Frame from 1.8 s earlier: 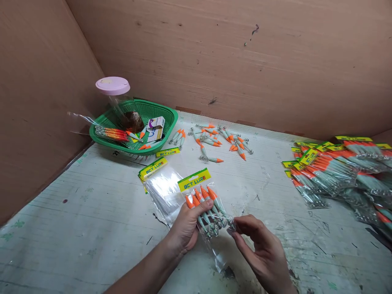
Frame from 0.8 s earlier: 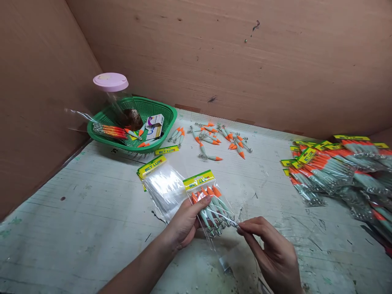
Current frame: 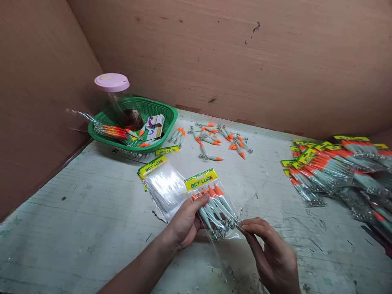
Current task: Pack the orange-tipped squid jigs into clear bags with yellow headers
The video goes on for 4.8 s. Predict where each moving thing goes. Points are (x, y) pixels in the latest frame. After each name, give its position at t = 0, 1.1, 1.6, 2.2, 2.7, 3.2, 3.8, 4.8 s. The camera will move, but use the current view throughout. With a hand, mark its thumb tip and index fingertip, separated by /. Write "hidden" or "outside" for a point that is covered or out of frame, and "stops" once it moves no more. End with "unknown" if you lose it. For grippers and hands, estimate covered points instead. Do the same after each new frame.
filled clear bag of squid jigs with yellow header: (213, 205) (219, 200) (219, 202) (220, 206) (214, 206) (215, 210) (225, 200) (230, 204)
left hand: (210, 194)/(216, 195) (212, 197)/(210, 189) (211, 198)/(209, 193) (210, 203)/(211, 195) (207, 200)/(206, 187) (211, 199)/(207, 191) (231, 229)/(224, 191) (223, 231)/(221, 202)
right hand: (246, 235)/(242, 232) (245, 224)/(246, 234) (248, 228)/(246, 239) (247, 233)/(246, 241) (238, 233)/(238, 238) (233, 232)/(235, 241) (247, 226)/(241, 229) (252, 235)/(247, 234)

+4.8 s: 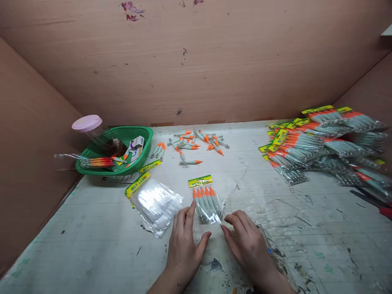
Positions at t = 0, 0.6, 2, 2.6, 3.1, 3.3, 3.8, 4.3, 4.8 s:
filled clear bag of squid jigs with yellow header: (207, 201) (205, 200) (205, 200) (205, 200) (206, 203) (207, 207) (206, 207) (206, 207) (209, 188)
left hand: (203, 228)/(197, 201) (198, 229)/(190, 208) (193, 231)/(193, 218) (186, 226)/(197, 215) (195, 238)/(207, 239) (194, 239)/(201, 243) (197, 229)/(198, 236) (193, 218)/(195, 227) (192, 203)/(192, 197)
right hand: (225, 225)/(221, 225) (203, 237)/(201, 245) unknown

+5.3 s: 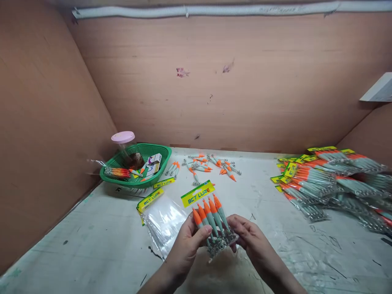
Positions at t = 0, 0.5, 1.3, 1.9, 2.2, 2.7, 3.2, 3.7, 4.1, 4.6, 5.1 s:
filled clear bag of squid jigs with yellow header: (209, 220) (211, 224) (206, 231) (208, 234) (207, 232) (202, 230) (202, 229) (200, 231) stops
left hand: (211, 223)/(211, 212) (212, 225)/(213, 215) (214, 225)/(208, 213) (215, 227)/(209, 214) (217, 229)/(209, 216) (216, 230)/(202, 211) (217, 231)/(205, 213) (214, 232)/(201, 213) (214, 228)/(200, 209) (216, 230)/(202, 210) (213, 232)/(201, 212)
right hand: (229, 220)/(226, 232) (229, 230)/(226, 242) (225, 229)/(228, 247) (227, 232)/(231, 250) (226, 232)/(231, 251) (223, 234)/(227, 251) (224, 234)/(228, 251) (222, 237)/(227, 253) (225, 231)/(231, 248) (225, 231)/(229, 249) (223, 237)/(227, 253)

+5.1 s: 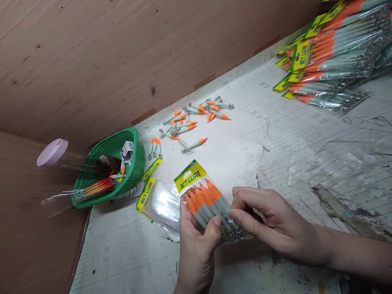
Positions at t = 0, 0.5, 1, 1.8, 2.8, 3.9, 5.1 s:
filled clear bag of squid jigs with yellow header: (207, 206) (207, 203) (214, 182) (210, 211) (212, 208) (212, 220) (219, 194)
left hand: (219, 212)/(198, 186) (217, 210)/(198, 184) (206, 199)/(205, 186) (204, 218)/(207, 196) (206, 215)/(208, 195) (223, 227)/(208, 193) (203, 208)/(208, 196)
right hand: (235, 214)/(247, 230) (233, 205)/(248, 222) (242, 178)/(252, 190) (238, 202)/(245, 207) (239, 193)/(247, 200) (238, 213)/(252, 218) (246, 179)/(252, 187)

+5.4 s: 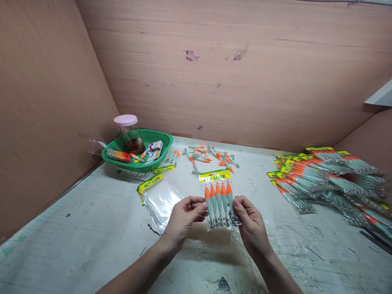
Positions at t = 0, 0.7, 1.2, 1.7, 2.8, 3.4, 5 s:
filled clear bag of squid jigs with yellow header: (219, 200) (215, 192) (207, 209) (207, 213) (204, 228) (207, 239) (332, 173)
left hand: (207, 203)/(205, 202) (206, 202)/(203, 193) (209, 203)/(206, 197) (218, 246)/(216, 205) (198, 266)/(199, 263) (193, 269)/(197, 274) unknown
right hand: (236, 201)/(235, 211) (221, 212)/(219, 208) (224, 211)/(223, 216) (222, 217)/(222, 222) (228, 283)/(215, 267) (234, 277)/(226, 280) (321, 168)/(324, 165)

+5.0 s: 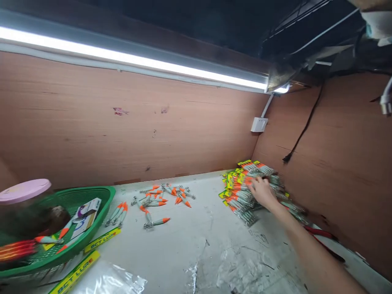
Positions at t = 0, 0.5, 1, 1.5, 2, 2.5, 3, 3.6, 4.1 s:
clear bag with yellow header: (98, 282) outside outside outside outside outside (108, 287) outside outside
orange-tipped squid jig: (147, 216) (147, 216) (147, 216) (147, 216) (153, 260) (148, 283) (125, 282) (119, 281) (107, 288)
orange-tipped squid jig: (158, 222) (158, 222) (158, 222) (158, 222) (158, 222) (158, 222) (158, 222) (160, 232) (162, 244)
right hand: (246, 181)/(247, 178) (194, 236)/(193, 231) outside (145, 227)/(145, 225) (164, 286)/(144, 292) outside outside (138, 226)/(143, 219) (167, 277)/(155, 275)

